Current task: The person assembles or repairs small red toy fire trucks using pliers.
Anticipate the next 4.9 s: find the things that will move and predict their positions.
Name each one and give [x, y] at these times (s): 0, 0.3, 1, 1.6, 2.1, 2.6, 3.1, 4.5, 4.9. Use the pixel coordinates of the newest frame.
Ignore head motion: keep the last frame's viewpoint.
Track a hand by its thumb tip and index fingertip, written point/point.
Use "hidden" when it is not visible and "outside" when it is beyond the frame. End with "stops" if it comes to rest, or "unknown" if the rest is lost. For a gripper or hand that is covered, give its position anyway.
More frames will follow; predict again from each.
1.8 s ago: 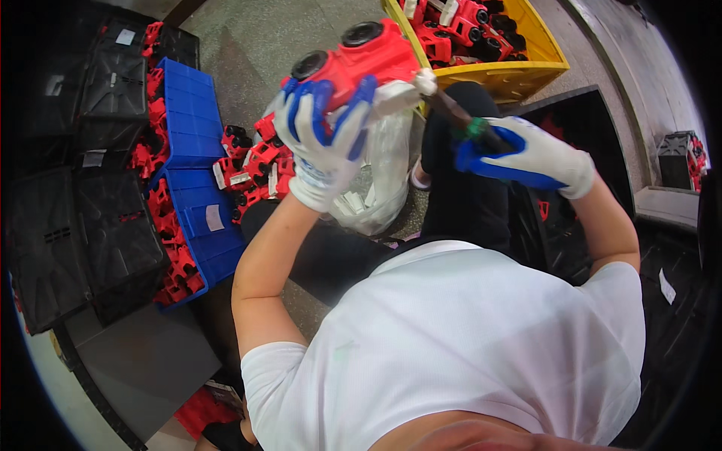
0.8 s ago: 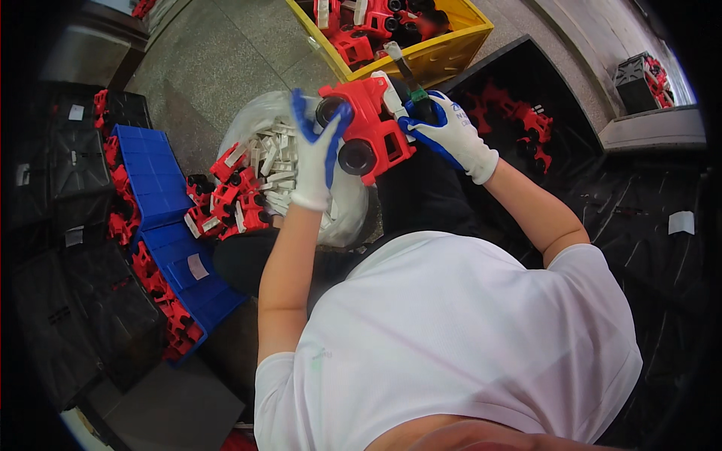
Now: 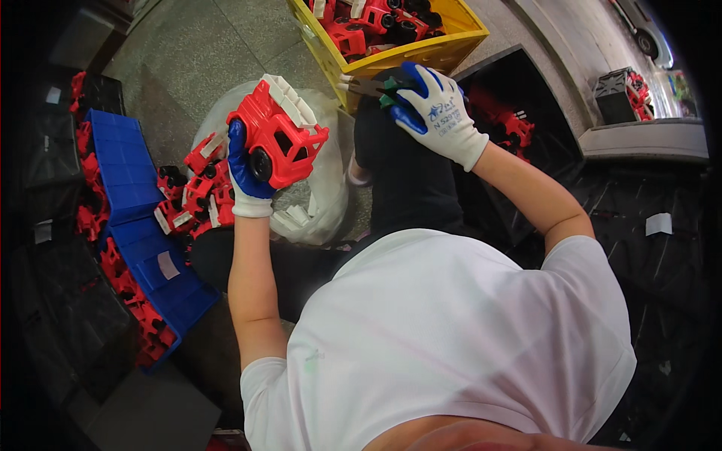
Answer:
green-handled pliers: [389, 90] [391, 92] [405, 89] [395, 90] [395, 90] [395, 90] [395, 90] [406, 96] [385, 145]
red toy fire truck: [279, 132] [286, 134] [298, 143] [289, 144] [284, 141] [278, 152] [286, 142] [280, 141] [288, 161]
left hand: [232, 126]/[263, 101] [238, 128]/[266, 105] [266, 136]/[270, 112] [276, 160]/[239, 104] [269, 145]/[228, 109] [246, 149]/[227, 115] [252, 136]/[243, 106] [235, 140]/[267, 108] [257, 142]/[263, 114]
right hand: [400, 116]/[403, 89] [405, 120]/[407, 93] [422, 104]/[423, 85] [323, 130]/[330, 119] [311, 126]/[318, 101] [298, 132]/[310, 118] [321, 121]/[301, 107] [414, 129]/[381, 117] [420, 180]/[387, 154]

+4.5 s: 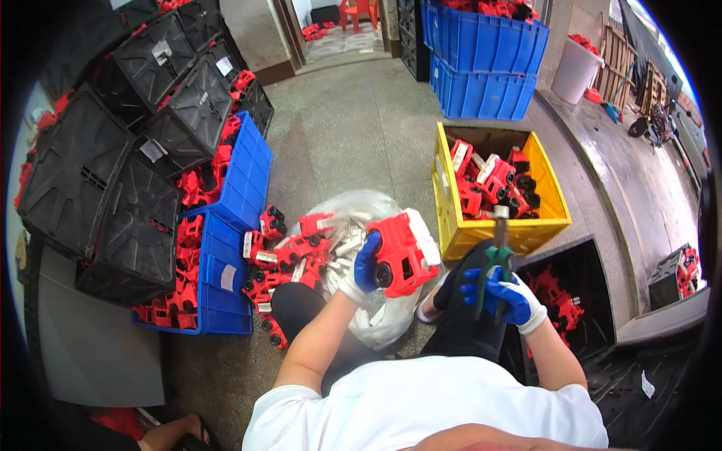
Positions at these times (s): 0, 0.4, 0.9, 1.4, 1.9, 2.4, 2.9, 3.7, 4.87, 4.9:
green-handled pliers: [498, 259] [469, 289] [467, 290] [470, 289] [470, 291] [470, 273] [470, 282] [467, 301] [465, 210] [463, 211]
red toy fire truck: [402, 253] [390, 270] [395, 284] [400, 277] [399, 278] [394, 251] [374, 231] [437, 242] [509, 207] [509, 207]
left hand: [375, 234]/[402, 225] [388, 244]/[396, 227] [402, 262]/[409, 239] [410, 258]/[416, 234] [409, 262]/[417, 235] [361, 229]/[391, 240] [370, 241]/[375, 215] [414, 252]/[412, 217] [317, 233]/[305, 212] [312, 233]/[300, 214]
right hand: [494, 283]/[475, 268] [481, 322]/[466, 297] [482, 319]/[474, 291] [480, 317]/[476, 297] [478, 324]/[472, 303] [488, 292]/[482, 275] [484, 314]/[472, 285] [475, 330]/[460, 303] [480, 224]/[464, 228] [475, 225]/[460, 229]

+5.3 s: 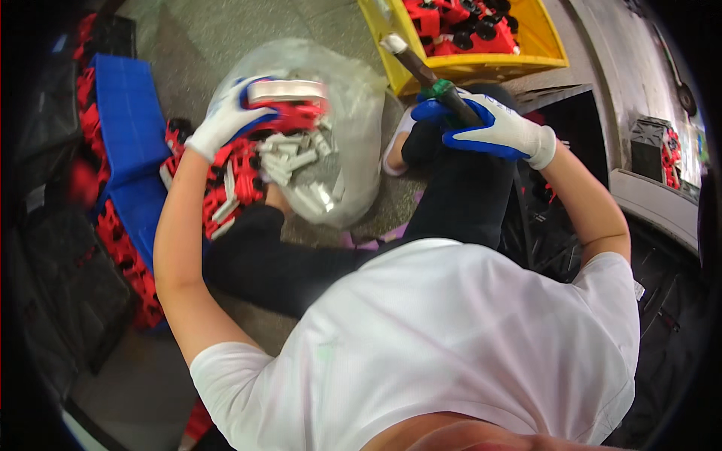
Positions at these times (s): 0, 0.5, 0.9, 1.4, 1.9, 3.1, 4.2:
green-handled pliers: [441, 89] [481, 177] [458, 179] [447, 172] [455, 171] [456, 202] [480, 22]
red toy fire truck: [287, 107] [401, 211] [395, 211] [390, 196] [354, 189] [393, 148] outside
left hand: [269, 109]/[265, 78] [402, 200]/[401, 155] [377, 210]/[389, 146] [371, 207]/[381, 149] [331, 198]/[324, 147] [352, 175]/[387, 165] [199, 141]/[173, 130]
right hand: [457, 133]/[428, 107] [513, 217]/[495, 179] [487, 208]/[471, 178] [477, 193]/[464, 173] [486, 191]/[466, 170] [474, 243]/[448, 223] [478, 25]/[458, 14]

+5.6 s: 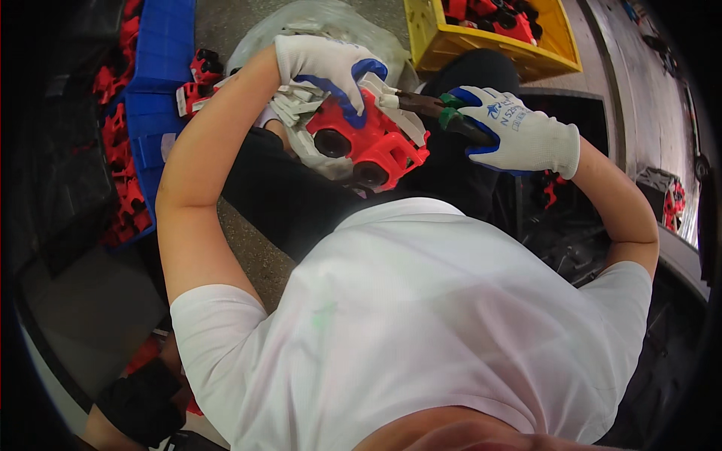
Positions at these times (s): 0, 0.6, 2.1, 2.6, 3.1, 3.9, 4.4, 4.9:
green-handled pliers: [447, 110] [462, 121] [457, 131] [498, 141] [504, 141] [504, 142] [498, 135] [488, 133]
red toy fire truck: [370, 135] [400, 119] [384, 132] [431, 132] [446, 127] [451, 127] [444, 131] [432, 135]
left hand: [354, 112]/[378, 81] [331, 94]/[356, 83] [340, 93]/[347, 65] [406, 135]/[401, 88] [436, 130]/[431, 84] [417, 89]/[437, 91] [438, 112]/[446, 93] [424, 101]/[441, 91]
right hand: [475, 151]/[454, 109] [463, 164]/[457, 136] [470, 171]/[460, 139] [503, 172]/[496, 145] [502, 171]/[503, 143] [499, 171]/[500, 149] [500, 169]/[497, 142] [490, 166]/[487, 139]

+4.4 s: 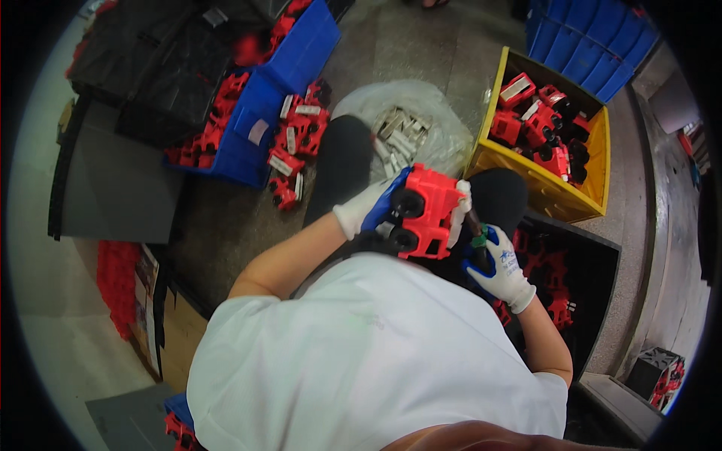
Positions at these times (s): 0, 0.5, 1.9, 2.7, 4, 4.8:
green-handled pliers: [478, 238] [470, 233] [418, 170] [424, 177] stops
red toy fire truck: [428, 212] [417, 212] [404, 123] [409, 133] stops
left hand: [419, 189]/[437, 182] [415, 179]/[437, 181] [367, 172]/[366, 170] [374, 170]/[375, 165] [369, 167]/[370, 164] [365, 115]/[365, 108]
right hand: [469, 267]/[475, 243] [461, 261]/[467, 238] [406, 180]/[403, 183] [416, 199]/[409, 190] [415, 199]/[410, 194] [410, 186]/[412, 193]

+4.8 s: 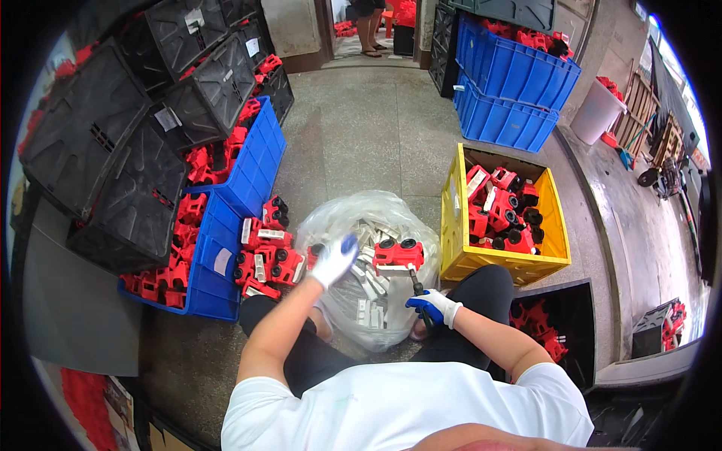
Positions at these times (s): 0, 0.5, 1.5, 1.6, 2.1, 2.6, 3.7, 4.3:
green-handled pliers: [419, 290] [417, 287] [419, 289] [419, 289] [416, 290] [415, 291] [402, 301] [401, 302]
red toy fire truck: [398, 255] [397, 251] [404, 252] [401, 252] [395, 254] [394, 254] [362, 271] [361, 271]
left hand: [359, 245]/[354, 236] [419, 101]/[405, 103] [385, 238]/[379, 219] [379, 267]/[376, 254] [378, 318]/[381, 316] [383, 322]/[386, 320] [342, 250]/[352, 251] [340, 254]/[345, 255]
right hand: [409, 302]/[410, 306] [406, 298]/[408, 301] [408, 300]/[409, 304] [408, 301]/[408, 304] [405, 302]/[408, 305] [407, 303]/[410, 307] [406, 320]/[402, 307] [404, 321]/[400, 308]

